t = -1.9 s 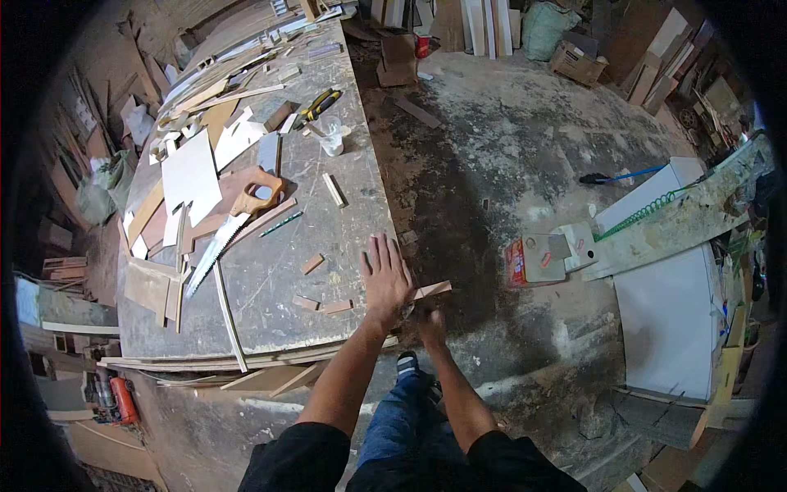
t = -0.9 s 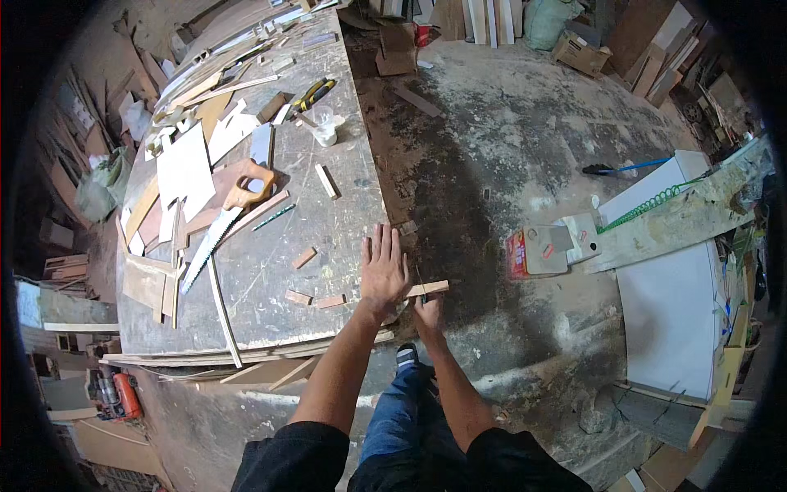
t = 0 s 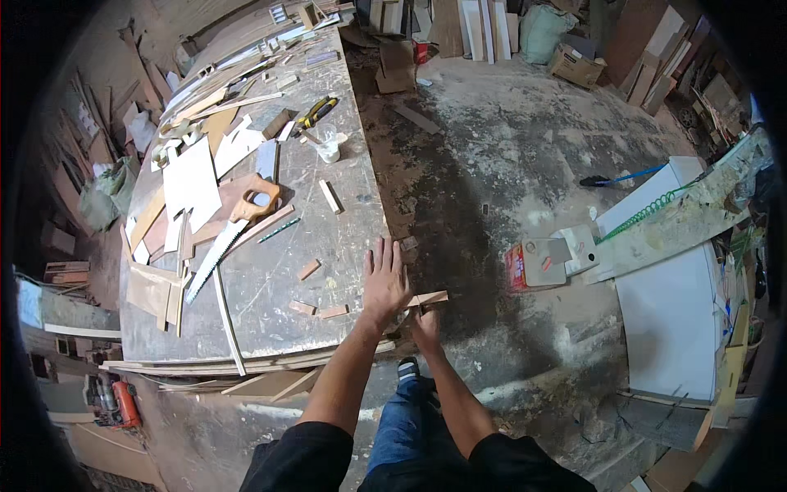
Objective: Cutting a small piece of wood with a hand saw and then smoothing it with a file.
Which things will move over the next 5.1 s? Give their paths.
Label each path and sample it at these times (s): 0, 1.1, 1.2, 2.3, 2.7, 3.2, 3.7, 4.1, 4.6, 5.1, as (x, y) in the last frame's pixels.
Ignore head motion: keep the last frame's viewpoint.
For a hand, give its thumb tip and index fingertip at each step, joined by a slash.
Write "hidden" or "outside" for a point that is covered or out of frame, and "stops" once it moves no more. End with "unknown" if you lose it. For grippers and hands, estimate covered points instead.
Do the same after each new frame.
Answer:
long metal file with dark handle: (419, 305) (406, 318) (409, 314) hidden (410, 311) (413, 308) (412, 310) (420, 312) stops
left hand: (404, 270)/(394, 242) (404, 274)/(395, 244) (405, 274)/(396, 244) (409, 273)/(404, 266) (409, 274)/(405, 265) (412, 274)/(406, 264) (409, 274)/(405, 265) (411, 277)/(405, 266) (411, 276)/(406, 260) (411, 274)/(404, 268)
right hand: (410, 304)/(413, 299) (405, 301)/(406, 300) (408, 301)/(411, 293) (409, 287)/(410, 283) (414, 291)/(412, 285) (407, 292)/(409, 282) (414, 286)/(411, 283) (419, 284)/(412, 286) (412, 288)/(409, 289) (414, 282)/(416, 282)

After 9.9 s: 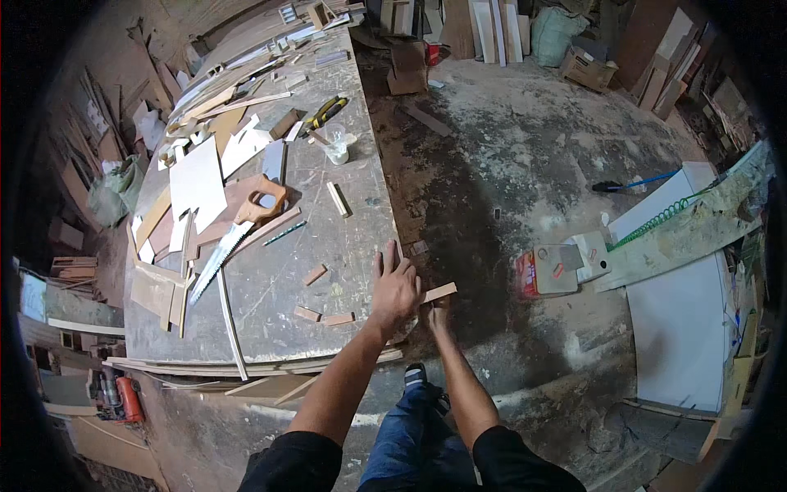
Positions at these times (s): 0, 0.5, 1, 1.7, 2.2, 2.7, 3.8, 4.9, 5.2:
long metal file with dark handle: (433, 306) (427, 306) (423, 302) (426, 310) (420, 316) (421, 312) (427, 316) (429, 318) (433, 324)

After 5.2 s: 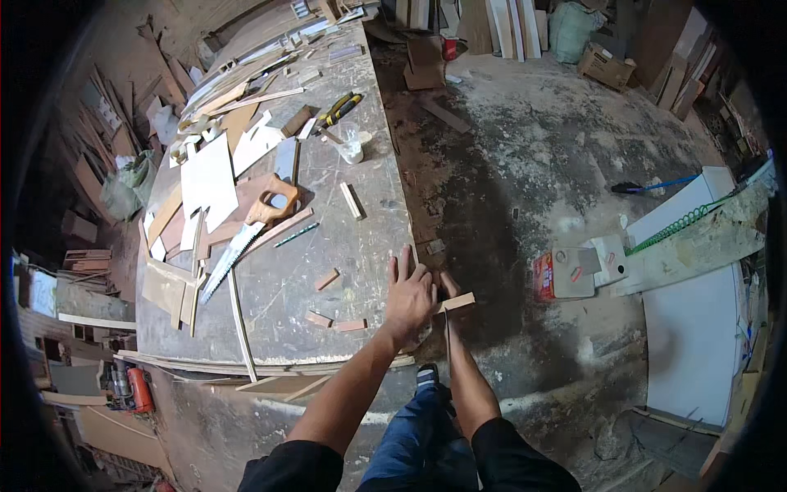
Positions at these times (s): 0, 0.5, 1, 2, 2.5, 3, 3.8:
small wooden strip: (454, 303) (452, 296) (452, 298) (452, 305) (398, 325) (403, 312) (402, 314)
long metal file with dark handle: (448, 330) (440, 324) (433, 318) (425, 344) (419, 360) (402, 320) (419, 353)
left hand: (433, 284)/(429, 280) (434, 282)/(428, 277) (433, 284)/(427, 278) (431, 283)/(427, 272) (386, 337)/(376, 326) (388, 332)/(384, 322) (389, 330)/(382, 320)
right hand: (437, 281)/(437, 288) (433, 289)/(432, 293) (425, 286)/(425, 278) (446, 313)/(450, 309) (426, 371)/(445, 365) (419, 370)/(429, 366) (435, 402)/(444, 403)

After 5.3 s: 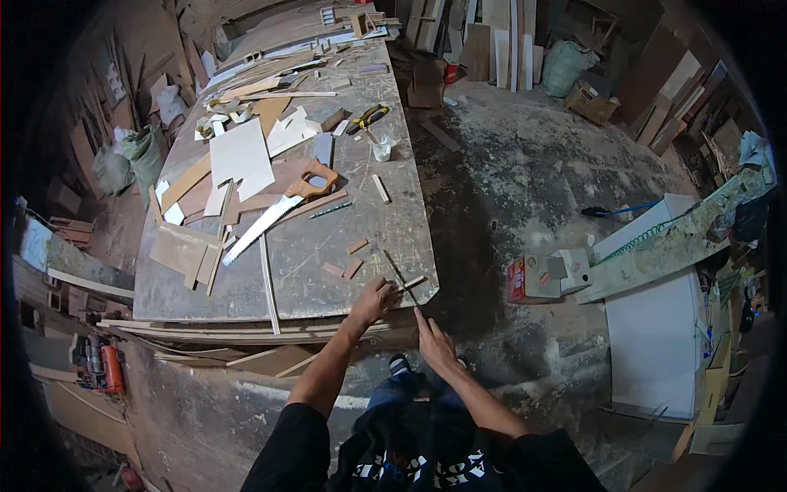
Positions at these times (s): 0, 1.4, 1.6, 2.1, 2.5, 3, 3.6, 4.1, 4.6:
small wooden strip: (409, 284) (408, 281) (409, 283) (406, 278) (408, 281) (397, 267) (409, 284) stops
long metal file with dark handle: (402, 282) (397, 278) (400, 279) (407, 291) (419, 314) (461, 325) (401, 274) stops
left hand: (398, 300)/(395, 290) (397, 298)/(391, 292) (396, 297)/(390, 291) (393, 294)/(391, 287) (395, 293)/(391, 286) (394, 280)/(386, 283) (395, 302)/(394, 289) (401, 301)/(397, 290) (395, 298)/(393, 288)
right hand: (422, 334)/(418, 308) (418, 334)/(416, 306) (420, 336)/(417, 309) (426, 348)/(423, 321) (443, 369)/(438, 344) (472, 384)/(477, 361) (414, 322)/(419, 320) (420, 322)/(425, 321) (421, 324)/(426, 320)

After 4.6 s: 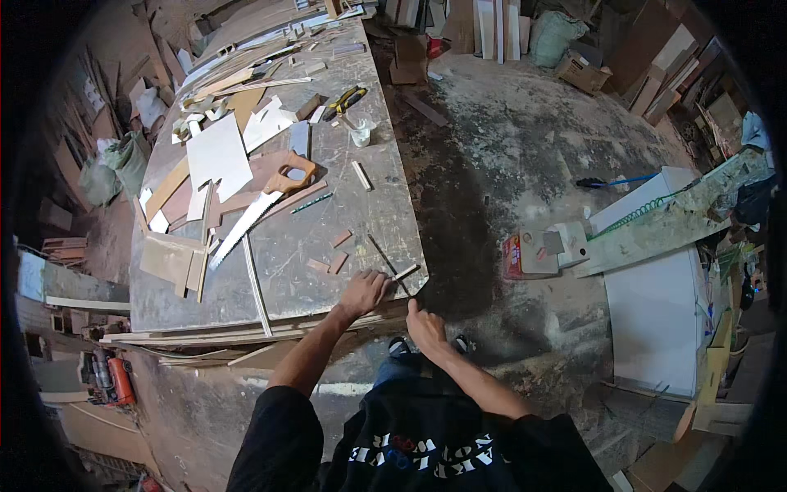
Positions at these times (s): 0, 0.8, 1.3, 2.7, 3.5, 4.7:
small wooden strip: (402, 274) (400, 274) (402, 276) (394, 276) (390, 272) (344, 286)
long metal file with dark handle: (390, 266) (388, 262) (389, 263) (379, 269) (416, 299) (328, 200)
left hand: (384, 288)/(382, 279) (385, 289)/(384, 279) (389, 288)/(381, 285) (381, 294)/(380, 283) (378, 291)/(376, 283) (355, 309)/(353, 308)
right hand: (413, 314)/(418, 309) (413, 313)/(417, 307) (412, 313)/(418, 308) (415, 312)/(417, 306) (452, 327)/(453, 321) (343, 269)/(341, 260)

